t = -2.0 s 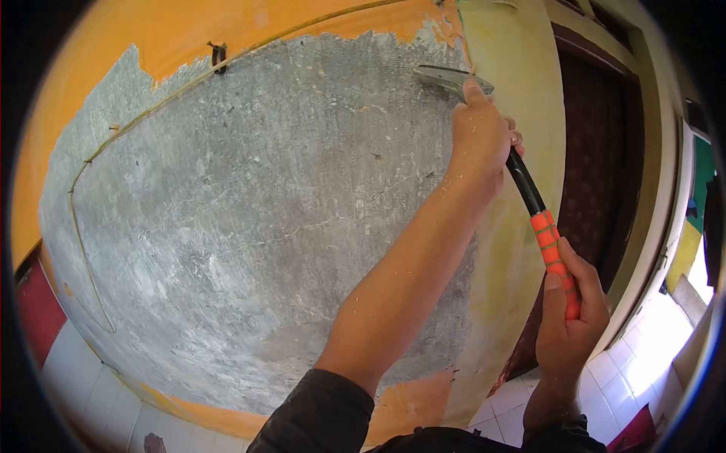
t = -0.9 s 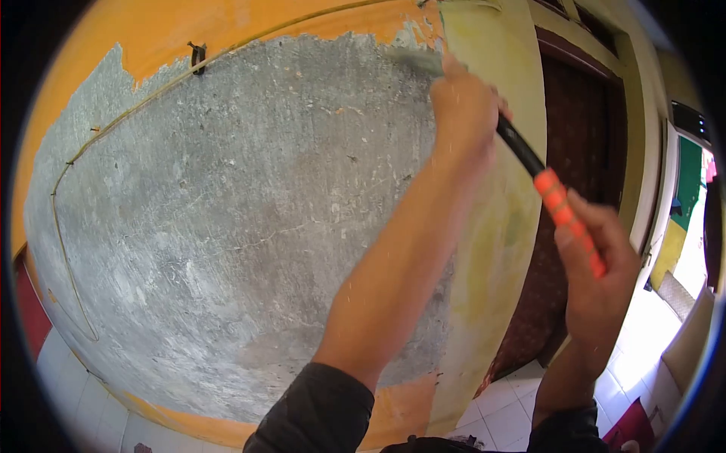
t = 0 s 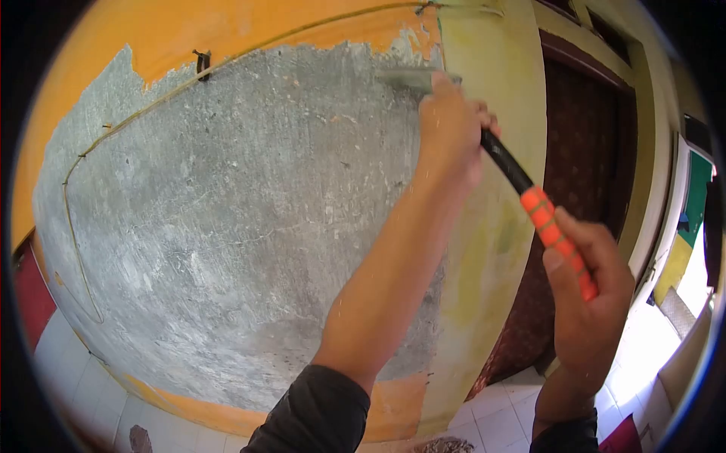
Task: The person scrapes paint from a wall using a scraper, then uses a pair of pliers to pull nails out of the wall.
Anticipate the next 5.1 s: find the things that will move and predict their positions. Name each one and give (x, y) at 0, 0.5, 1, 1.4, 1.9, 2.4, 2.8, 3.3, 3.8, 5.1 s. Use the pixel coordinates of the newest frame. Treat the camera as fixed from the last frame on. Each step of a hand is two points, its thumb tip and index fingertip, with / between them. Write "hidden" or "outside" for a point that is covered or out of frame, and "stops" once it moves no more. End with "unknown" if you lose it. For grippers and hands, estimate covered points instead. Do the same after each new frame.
scraper with black and orange handle: (506, 162) (502, 119) (500, 136) (491, 142) (491, 94) (484, 139) (475, 147) (480, 100) (494, 137) (484, 127)
left hand: (440, 73)/(467, 92) (438, 43)/(457, 57) (457, 65)/(449, 59) (430, 66)/(446, 74) (422, 27)/(438, 37) (412, 53)/(434, 65) (396, 69)/(431, 84) (399, 31)/(429, 50) (434, 67)/(448, 74) (417, 54)/(446, 74)
right hand: (564, 238)/(563, 211) (567, 204)/(560, 182) (570, 220)/(560, 189) (562, 224)/(553, 194) (570, 183)/(557, 157) (559, 228)/(548, 197) (553, 239)/(543, 206) (562, 200)/(549, 166) (570, 226)/(557, 185) (560, 237)/(549, 186)

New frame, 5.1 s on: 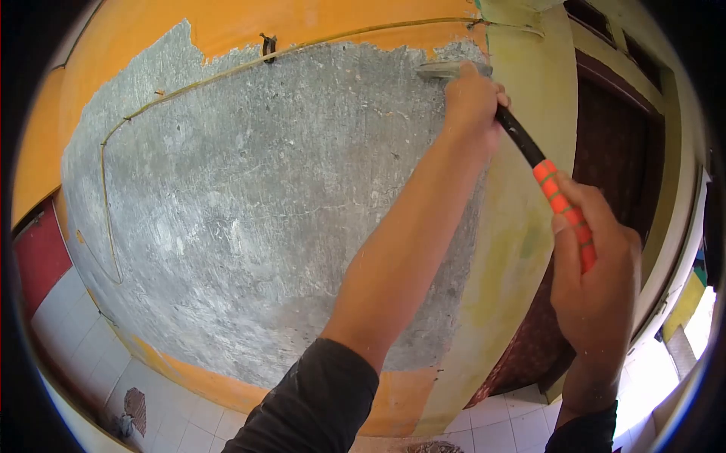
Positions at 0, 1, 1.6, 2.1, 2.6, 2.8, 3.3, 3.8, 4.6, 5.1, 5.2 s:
scraper with black and orange handle: (520, 136) (488, 126) (469, 131) (457, 131) (458, 148) (470, 123) (472, 150) (489, 114) (485, 141) (483, 100) (484, 115)
left hand: (467, 66)/(491, 87) (430, 56)/(448, 73) (422, 60)/(436, 76) (425, 59)/(442, 73) (432, 74)/(448, 86) (441, 58)/(453, 71) (418, 71)/(449, 92) (423, 43)/(454, 63) (433, 65)/(448, 78) (418, 31)/(445, 48) (419, 43)/(446, 60)
right hand: (572, 227)/(566, 185) (549, 210)/(539, 172) (521, 225)/(511, 185) (492, 229)/(491, 190) (488, 244)/(492, 204) (513, 216)/(506, 180) (519, 246)/(512, 206) (551, 199)/(536, 167) (544, 227)/(531, 186) (552, 186)/(534, 153) (548, 204)/(533, 170)

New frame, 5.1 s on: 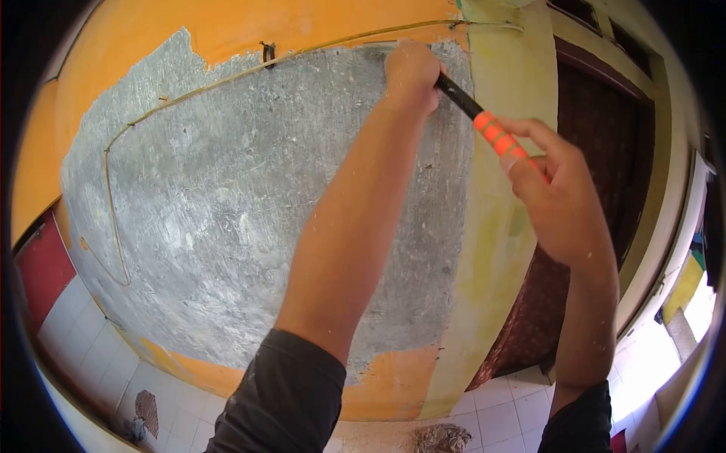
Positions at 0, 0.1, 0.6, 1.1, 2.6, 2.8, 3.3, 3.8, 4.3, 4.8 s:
scraper with black and orange handle: (459, 97) (461, 110) (465, 133) (434, 290) (435, 388) (448, 375) (460, 369) (461, 366) (467, 362) (466, 364)
left hand: (403, 36)/(428, 50) (404, 47)/(429, 61) (433, 75)/(434, 77) (416, 214)/(426, 239) (405, 366)/(420, 366) (418, 358)/(433, 358) (430, 350)/(444, 351) (431, 348)/(445, 351) stops
right hand: (515, 168)/(501, 142) (514, 183)/(502, 156) (510, 205)/(503, 172) (447, 352)/(454, 318) (452, 401)/(451, 407) (470, 387)/(467, 390) (478, 378)/(478, 382) (480, 377)/(481, 382) (486, 369)/(486, 373) (487, 372)/(488, 375)

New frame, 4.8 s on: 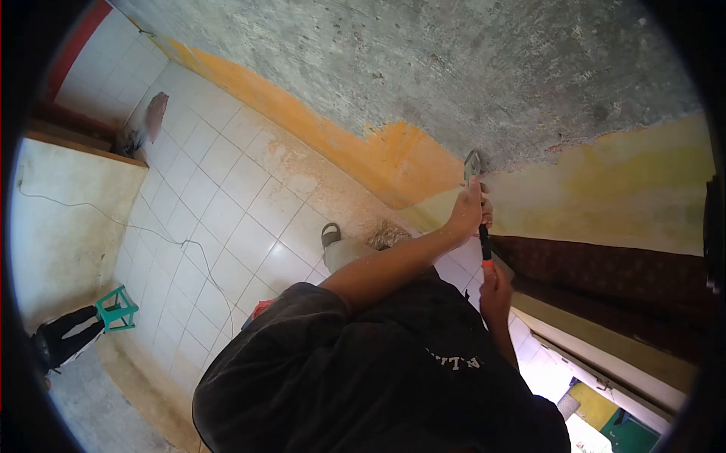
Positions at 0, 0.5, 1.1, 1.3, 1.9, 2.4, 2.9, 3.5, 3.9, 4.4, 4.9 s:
scraper with black and orange handle: (483, 234) (480, 234) (479, 229) (473, 224) (465, 222) (466, 228) (446, 206) (455, 226) (462, 230) (459, 226) (428, 204)
left hand: (474, 176)/(486, 194) (474, 176)/(483, 196) (468, 173)/(479, 191) (462, 168)/(473, 186) (457, 167)/(467, 186) (461, 173)/(468, 193) (441, 152)/(450, 168) (458, 172)/(463, 189) (463, 172)/(469, 191) (463, 174)/(466, 188) (429, 149)/(435, 164)
right hand: (490, 268)/(487, 269) (483, 268)/(480, 272) (486, 263)/(482, 266) (480, 258)/(479, 261) (470, 255)/(469, 259) (469, 261)/(467, 264) (454, 239)/(457, 241) (451, 260)/(448, 266) (459, 265)/(454, 270) (457, 258)/(451, 265) (429, 236)/(430, 242)

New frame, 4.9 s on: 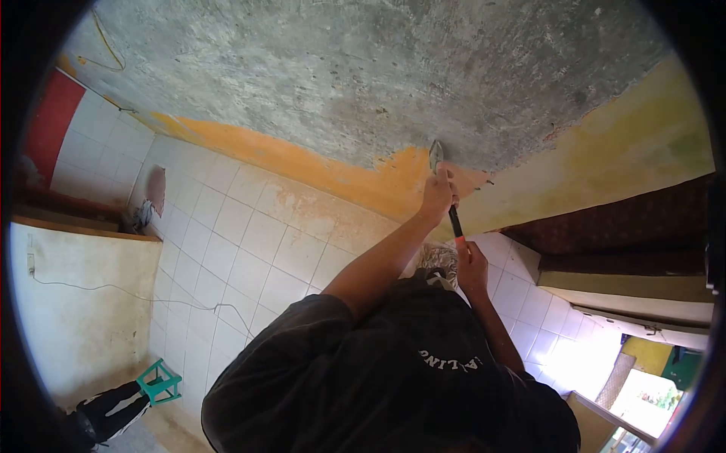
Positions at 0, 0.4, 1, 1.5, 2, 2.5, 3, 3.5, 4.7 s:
scraper with black and orange handle: (454, 215) (452, 210) (452, 214) (468, 225) (470, 222) (440, 204) (440, 206) (459, 217) (456, 218)
left hand: (442, 165)/(450, 177) (438, 162)/(447, 174) (439, 163)/(449, 179) (464, 174)/(471, 188) (457, 174)/(465, 183) (425, 153)/(433, 161) (423, 157)/(435, 169) (451, 167)/(459, 182) (446, 169)/(453, 184)
right hand: (462, 243)/(464, 248) (463, 239)/(463, 245) (460, 243)/(462, 248) (472, 257)/(469, 262) (474, 249)/(472, 257) (455, 226)/(458, 234) (451, 234)/(453, 239) (467, 245)/(464, 254) (463, 248)/(461, 252)

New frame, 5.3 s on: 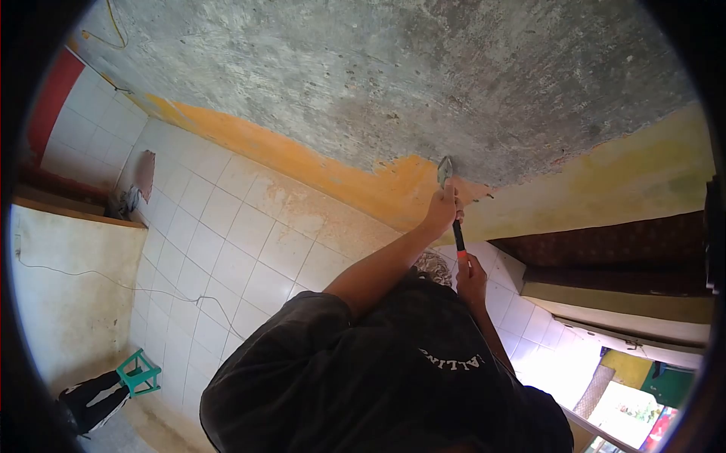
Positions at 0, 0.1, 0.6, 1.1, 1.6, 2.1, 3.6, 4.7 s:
scraper with black and orange handle: (457, 229) (458, 228) (456, 224) (450, 220) (446, 214) (432, 208) (513, 250) (509, 243)
left hand: (450, 179)/(456, 196) (450, 179)/(457, 195) (442, 172)/(449, 186) (438, 173)/(446, 187) (430, 167)/(438, 178) (415, 160)/(425, 173) (508, 203)/(512, 216) (499, 196)/(504, 207)
right hand: (461, 259)/(462, 258) (464, 258)/(464, 257) (462, 253)/(462, 252) (460, 251)/(461, 249) (455, 241)/(457, 239) (443, 236)/(446, 236) (517, 278)/(514, 273) (518, 270)/(517, 261)

